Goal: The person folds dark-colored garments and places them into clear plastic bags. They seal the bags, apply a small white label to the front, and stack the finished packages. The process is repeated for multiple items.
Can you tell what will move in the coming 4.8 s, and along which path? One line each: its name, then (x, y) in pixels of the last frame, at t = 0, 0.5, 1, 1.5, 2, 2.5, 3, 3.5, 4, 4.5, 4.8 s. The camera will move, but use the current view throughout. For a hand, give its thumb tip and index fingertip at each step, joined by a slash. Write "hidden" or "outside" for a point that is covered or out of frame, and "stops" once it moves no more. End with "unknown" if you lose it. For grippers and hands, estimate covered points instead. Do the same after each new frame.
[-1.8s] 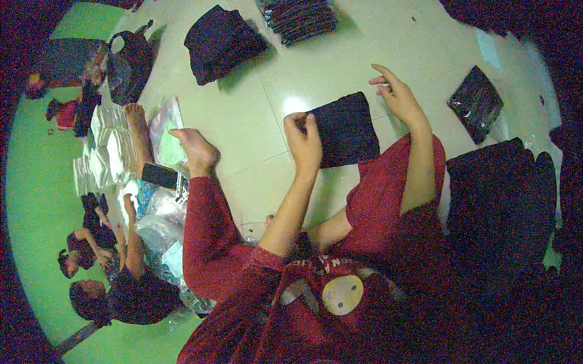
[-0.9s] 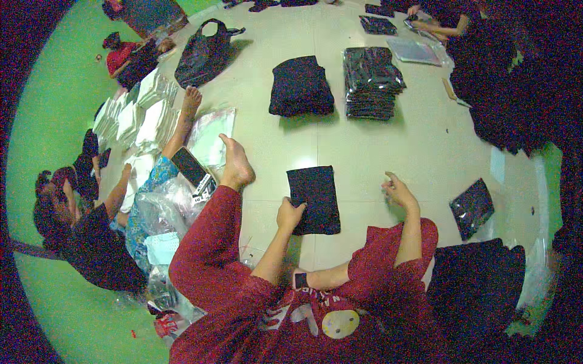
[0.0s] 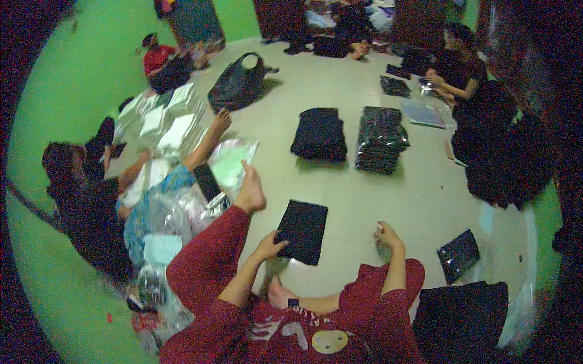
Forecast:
clear plastic bag: hidden hidden hidden hidden hidden hidden (235, 158) (242, 154) (326, 229) (338, 240) (349, 243)
clear plastic bag: hidden hidden hidden hidden hidden hidden (235, 158) (242, 154) (326, 229) (337, 240) (350, 242)
left hand: (286, 242)/(278, 231) (200, 235)/(196, 228) (178, 249)/(173, 244) (178, 253)/(175, 250) (226, 239)/(213, 228) (247, 196)/(245, 193) (244, 171)/(241, 171) (241, 158)/(237, 158) (331, 251)/(327, 245) (323, 221)/(317, 211) (340, 219)/(338, 210)
right hand: (375, 234)/(379, 223) (380, 238)/(382, 225) (384, 239)/(386, 227) (382, 240)/(384, 228) (376, 241)/(378, 228) (377, 241)/(379, 229) (375, 242)/(376, 231) (373, 242)/(375, 229) (372, 242)/(373, 227) (357, 247)/(357, 233) (366, 245)/(368, 229)

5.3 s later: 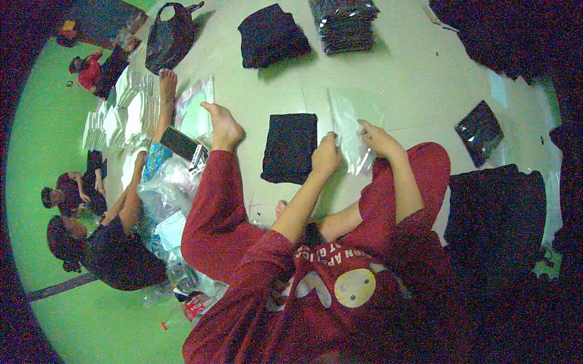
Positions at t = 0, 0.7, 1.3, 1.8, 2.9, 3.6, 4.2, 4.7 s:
clear plastic bag: (355, 129) (360, 117) (347, 125) (354, 140) (324, 191) (315, 146) (323, 141) (341, 151)
clear plastic bag: (355, 129) (360, 116) (318, 127) (207, 125) (224, 115) stops
left hand: (337, 149)/(333, 138) (335, 148)/(331, 150) (311, 131)/(310, 131) (179, 130)/(179, 139) (327, 171)/(323, 164) (292, 136)/(288, 133) (333, 164)/(341, 157) (286, 153)/(276, 147)
right hand: (365, 137)/(360, 120) (370, 135)/(364, 121) (371, 140)/(370, 125) (366, 139)/(363, 125) (330, 187)/(315, 160) (375, 156)/(380, 113) (336, 171)/(340, 123) (362, 170)/(347, 136)

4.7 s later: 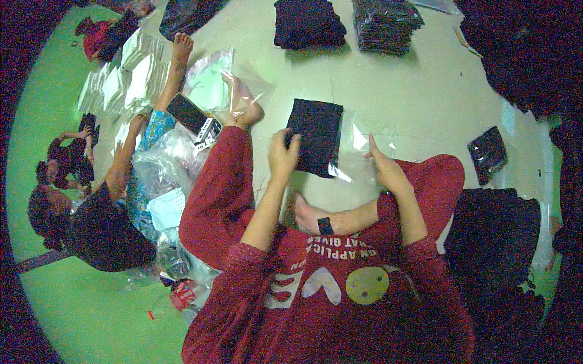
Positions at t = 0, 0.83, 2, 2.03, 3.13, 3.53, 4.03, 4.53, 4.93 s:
folded black garment: (313, 136) (298, 133) (335, 205) (336, 203) (327, 160) (321, 147) (326, 148) (327, 148) (331, 118)
clear plastic bag: (361, 147) (364, 157) (355, 144) (356, 144) (348, 124) (333, 112) (326, 115) (329, 115) (335, 105)
left hand: (307, 141)/(295, 133) (279, 140)/(284, 121) (302, 208)/(320, 199) (301, 207)/(319, 197) (313, 172)/(318, 161) (314, 158)/(312, 145) (330, 168)/(322, 149) (332, 168)/(326, 150) (331, 133)/(326, 118)
right hand: (378, 170)/(370, 134) (373, 172)/(360, 151) (362, 163)/(348, 144) (362, 162)/(348, 144) (342, 139)/(335, 114) (378, 123)/(389, 97) (355, 152)/(362, 134) (354, 151)/(355, 149) (357, 146)/(358, 145)

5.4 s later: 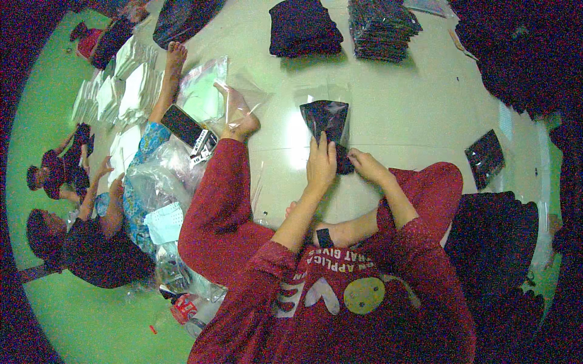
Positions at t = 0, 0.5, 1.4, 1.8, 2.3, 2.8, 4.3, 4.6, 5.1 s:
folded black garment: (327, 133) (322, 140) (331, 131) (326, 129) (326, 130) (324, 158) (319, 111) stops
clear plastic bag: (325, 119) (319, 126) (331, 122) (327, 120) (326, 123) (324, 159) (319, 111) stops
left hand: (330, 148)/(320, 135) (346, 175)/(338, 155) (324, 132)/(312, 119) (304, 151)/(300, 155) (300, 162)/(298, 166) (259, 145)/(266, 148) (352, 133)/(338, 109) (342, 144)/(339, 136) (346, 156)/(345, 149)
right hand: (348, 159)/(349, 155) (351, 161)/(351, 157) (352, 161)/(352, 158) (354, 159)/(352, 153) (353, 161)/(353, 157) (381, 134)/(374, 138) (354, 158)/(357, 158) (356, 161)/(357, 160) (349, 125)/(349, 106)

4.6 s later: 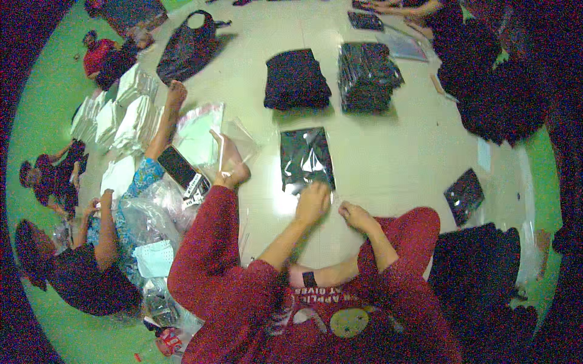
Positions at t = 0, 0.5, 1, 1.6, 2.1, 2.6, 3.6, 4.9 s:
folded black garment: (306, 160) (306, 160) (307, 161) (307, 162) (302, 170) (306, 227) (293, 196) (299, 168)
clear plastic bag: (306, 162) (306, 162) (307, 164) (307, 165) (302, 171) (310, 230) (294, 196) (299, 168)
left hand: (327, 194)/(325, 187) (331, 206)/(329, 199) (280, 208)/(277, 204) (255, 199)/(255, 190) (285, 191)/(288, 185) (257, 212)/(251, 206) (248, 162)/(250, 161) (296, 198)/(291, 184)
right hand: (340, 210)/(342, 209) (334, 176)/(335, 158) (320, 203)/(321, 164) (356, 167)/(361, 141) (376, 176)/(383, 146) (367, 215)/(362, 178) (348, 167)/(348, 165) (334, 189)/(336, 191)

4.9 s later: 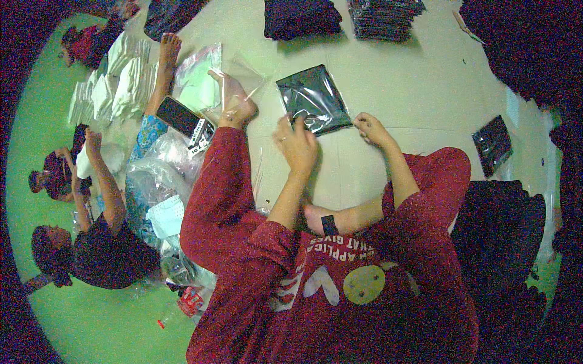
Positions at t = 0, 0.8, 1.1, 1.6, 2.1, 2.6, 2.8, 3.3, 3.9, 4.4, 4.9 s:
folded black garment: (312, 100) (314, 104) (323, 129) (332, 142) (332, 143) (329, 150) stops
clear plastic bag: (312, 100) (314, 104) (323, 127) (332, 142) (332, 143) (329, 150) stops
pale blue sticker sheet: (168, 215) (168, 215) (168, 215) (168, 215) (168, 215) (168, 215) (169, 215) (166, 216) (310, 128) (359, 137) (357, 121)
left hand: (311, 133)/(304, 118) (308, 122)/(309, 110) (312, 94)/(308, 81) (358, 145)/(344, 118) (346, 137)/(334, 113) (170, 211)/(167, 212) (181, 207)/(174, 208) (183, 209)/(175, 209) (303, 171)/(309, 164) (341, 173)/(353, 166) (349, 151)/(342, 138)
right hand: (353, 122)/(355, 125) (398, 110)/(395, 97) (400, 118)/(396, 105) (378, 127)/(375, 115) (369, 135)/(361, 122) (369, 131)/(362, 120) (372, 132)/(365, 122) (375, 133)/(367, 122) (357, 150)/(347, 118) (365, 162)/(354, 118) (357, 149)/(353, 120)

